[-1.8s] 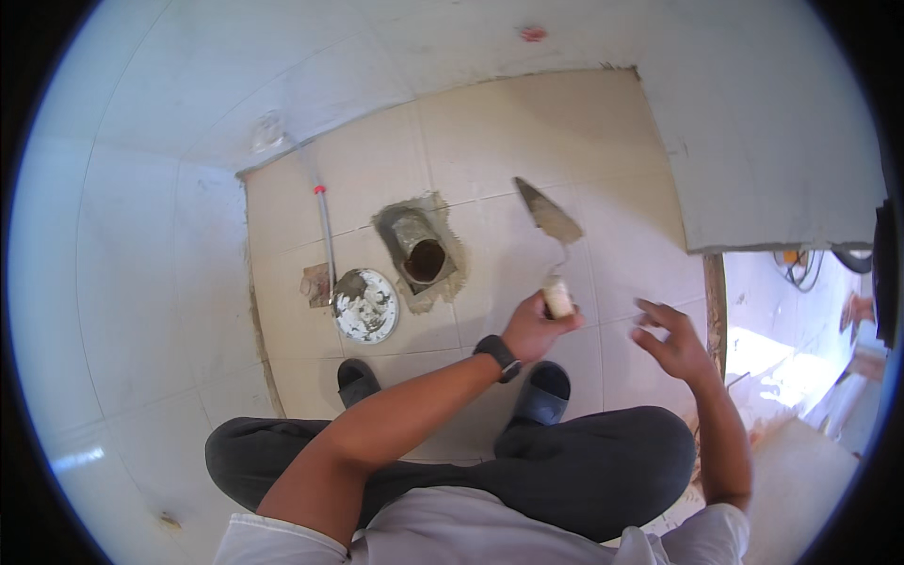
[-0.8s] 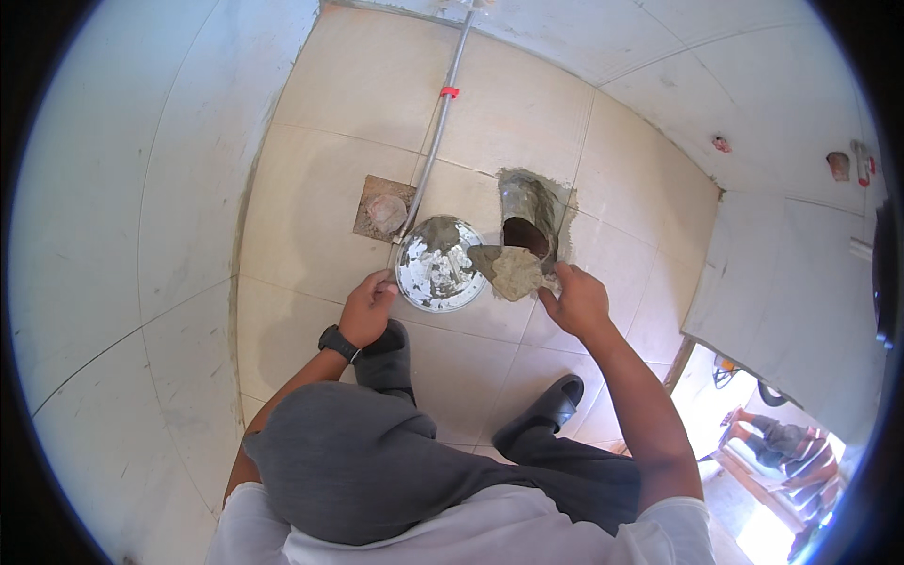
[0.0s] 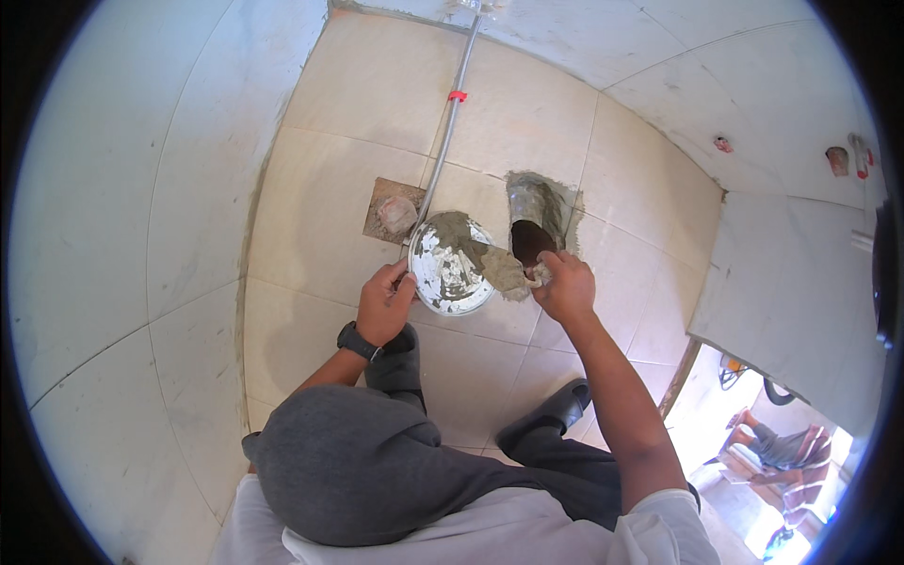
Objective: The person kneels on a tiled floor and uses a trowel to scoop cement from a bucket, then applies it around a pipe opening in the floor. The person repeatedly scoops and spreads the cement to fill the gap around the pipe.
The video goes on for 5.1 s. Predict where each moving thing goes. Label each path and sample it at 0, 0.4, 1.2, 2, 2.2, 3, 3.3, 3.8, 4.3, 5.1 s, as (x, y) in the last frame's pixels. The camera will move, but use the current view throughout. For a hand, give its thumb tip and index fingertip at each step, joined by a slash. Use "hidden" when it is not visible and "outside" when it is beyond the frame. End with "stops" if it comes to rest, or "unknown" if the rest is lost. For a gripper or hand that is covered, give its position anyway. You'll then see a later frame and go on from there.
pointed trowel with pale handle: (506, 270) (498, 269) (533, 270) (593, 274) (574, 272) (563, 244) (569, 245) (560, 241) (561, 252) (560, 244)
left hand: (412, 278)/(416, 259) (416, 279)/(420, 257) (405, 283)/(408, 268) (417, 319)/(408, 305) (446, 363)/(442, 348) (451, 360)/(443, 347) stops
right hand: (536, 279)/(542, 260) (520, 289)/(529, 269) (529, 299)/(536, 295) (576, 295)/(570, 310) (557, 285)/(549, 301) (553, 244)/(545, 262) (559, 249)/(551, 264) (550, 245)/(542, 263) (551, 258)/(541, 277) (550, 249)/(540, 268)

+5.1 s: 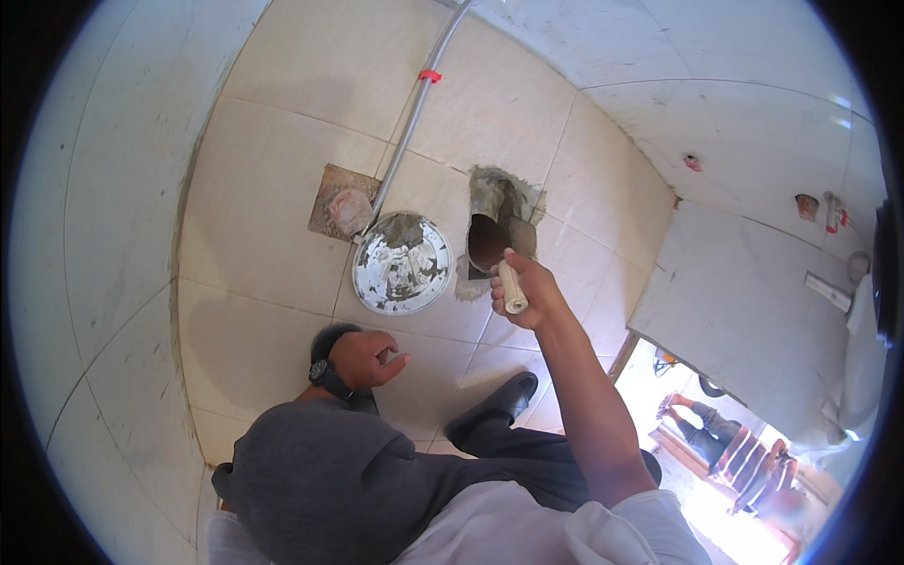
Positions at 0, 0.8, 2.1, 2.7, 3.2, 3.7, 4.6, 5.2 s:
pointed trowel with pale handle: (518, 246) (518, 240) (433, 294) (518, 277) (518, 259) (530, 261) (531, 250) (529, 235)
left hand: (405, 360)/(391, 352) (405, 361)/(389, 355) (360, 295)/(357, 270) (350, 297)/(345, 276) (346, 304)/(330, 285) (372, 333)/(362, 327) (398, 340)/(384, 338) (399, 338)/(384, 337)
right hand: (507, 249)/(496, 269) (507, 244)/(495, 263) (460, 312)/(461, 294) (499, 289)/(489, 306) (506, 259)/(493, 276) (525, 262)/(511, 276) (521, 253)/(509, 271) (525, 236)/(513, 253)

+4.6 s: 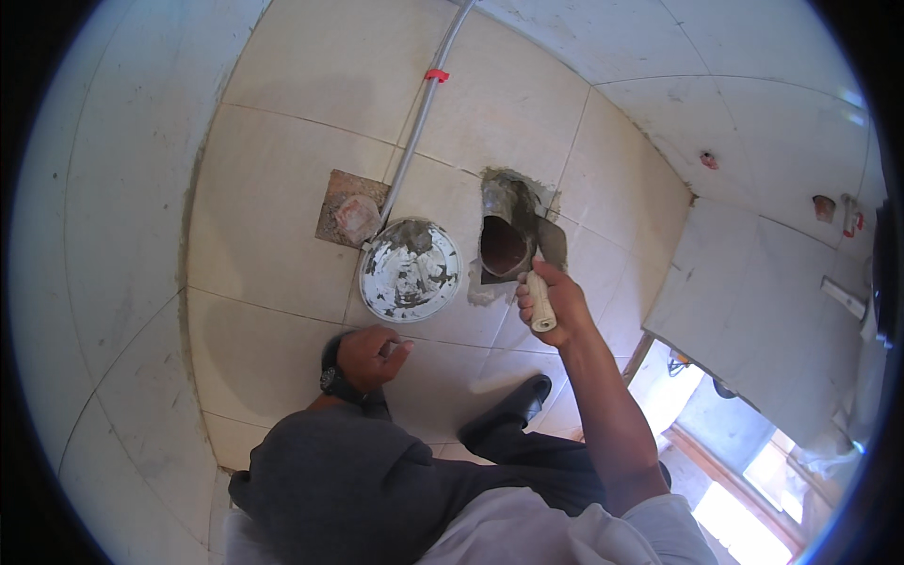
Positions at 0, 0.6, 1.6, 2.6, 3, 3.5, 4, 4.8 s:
pointed trowel with pale handle: (545, 254) (543, 238) (528, 248) (542, 260) (530, 252) (538, 256) (549, 241) (547, 253)
right hand: (535, 257)/(522, 276) (538, 238)/(527, 257) (519, 251)/(507, 269) (541, 267)/(525, 284) (524, 253)/(511, 272) (533, 259)/(518, 279) (549, 245)/(534, 265) (542, 258)/(527, 278)

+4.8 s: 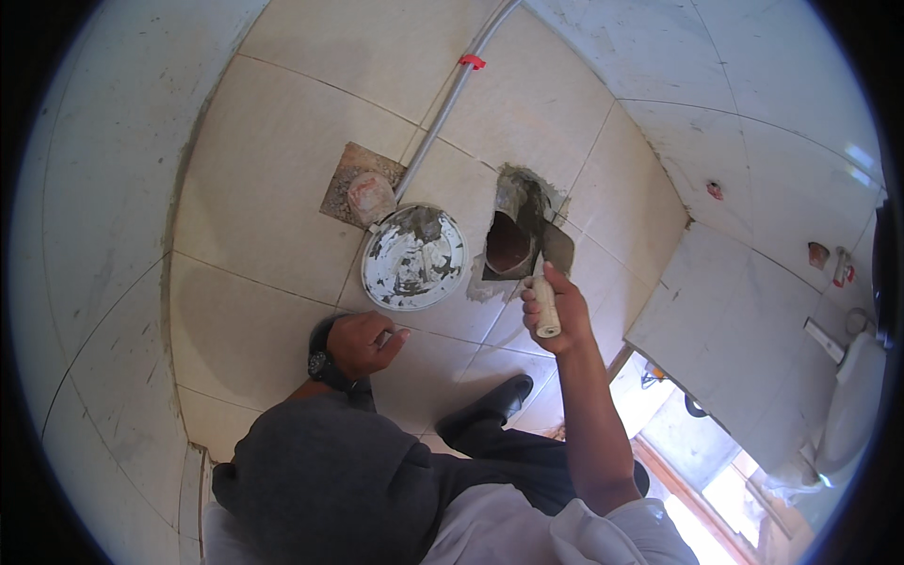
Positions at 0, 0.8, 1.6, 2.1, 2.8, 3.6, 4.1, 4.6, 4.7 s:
pointed trowel with pale handle: (551, 257) (535, 258) (537, 258) (534, 251) (542, 242) (550, 244) (547, 240) (543, 240) (554, 249)
right hand: (546, 262)/(528, 279) (531, 260)/(514, 277) (535, 260)/(517, 275) (528, 251)/(511, 269) (537, 244)/(522, 263) (550, 248)/(532, 265) (544, 244)/(526, 260) (540, 245)/(524, 262) (551, 254)/(535, 270)

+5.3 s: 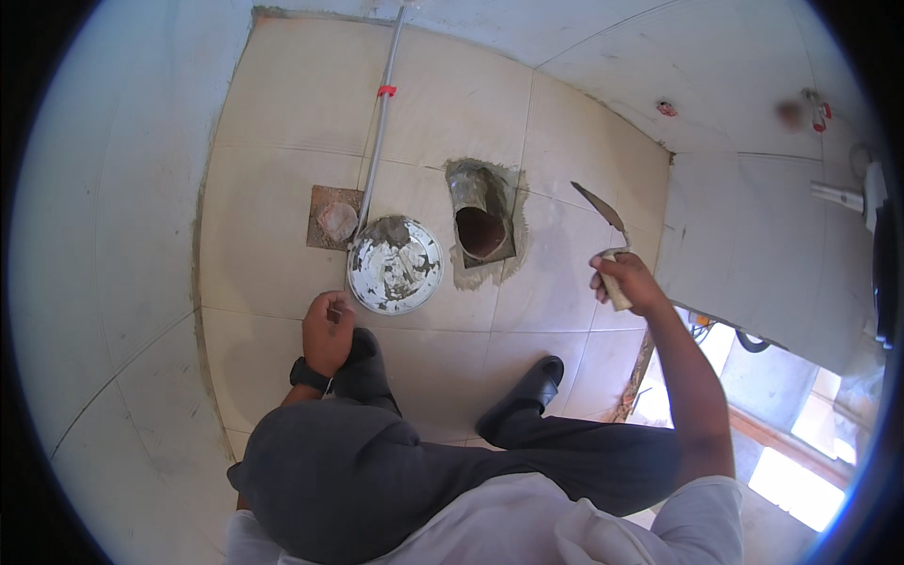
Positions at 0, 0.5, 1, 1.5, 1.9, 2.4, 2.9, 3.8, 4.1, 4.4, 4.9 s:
pointed trowel with pale handle: (612, 234) (652, 201) (584, 169) (575, 212) (602, 239) (573, 230) (555, 219) (493, 238) (488, 230) (478, 229) (471, 231)
left hand: (352, 302)/(348, 302) (341, 288)/(340, 292) (639, 431)/(594, 354) (743, 387)/(738, 301) (755, 376)/(741, 301) (722, 364)/(699, 282) (272, 323)/(256, 292) (294, 171)/(273, 181) (293, 176)/(276, 182) (283, 182)/(275, 188) (298, 177)/(283, 185)
right hand: (594, 262)/(594, 271) (651, 255)/(659, 258) (580, 209)/(591, 219) (566, 243)/(564, 255) (587, 259)/(582, 269) (568, 256)/(571, 264) (565, 254)/(571, 242) (518, 255)/(515, 267) (514, 246)/(511, 261) (505, 245)/(503, 258) (496, 249)/(494, 259)

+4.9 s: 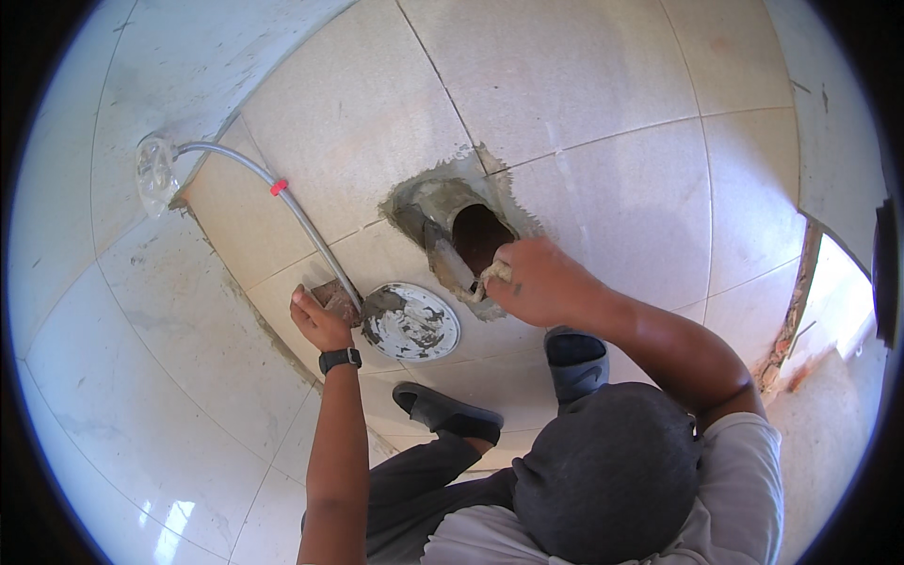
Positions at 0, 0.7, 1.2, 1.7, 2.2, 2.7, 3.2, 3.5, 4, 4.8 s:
pointed trowel with pale handle: (455, 268) (470, 268) (465, 280) (451, 265) (456, 281) (479, 288) (462, 271) (472, 280) (478, 271) (463, 267)
right hand: (493, 281)/(512, 276) (513, 280)/(531, 280) (503, 295)/(522, 291) (491, 280)/(511, 282) (492, 308)/(513, 309) (523, 299)/(542, 297) (500, 280)/(520, 277) (512, 289)/(531, 285) (523, 275)/(546, 268) (506, 268)/(529, 269)

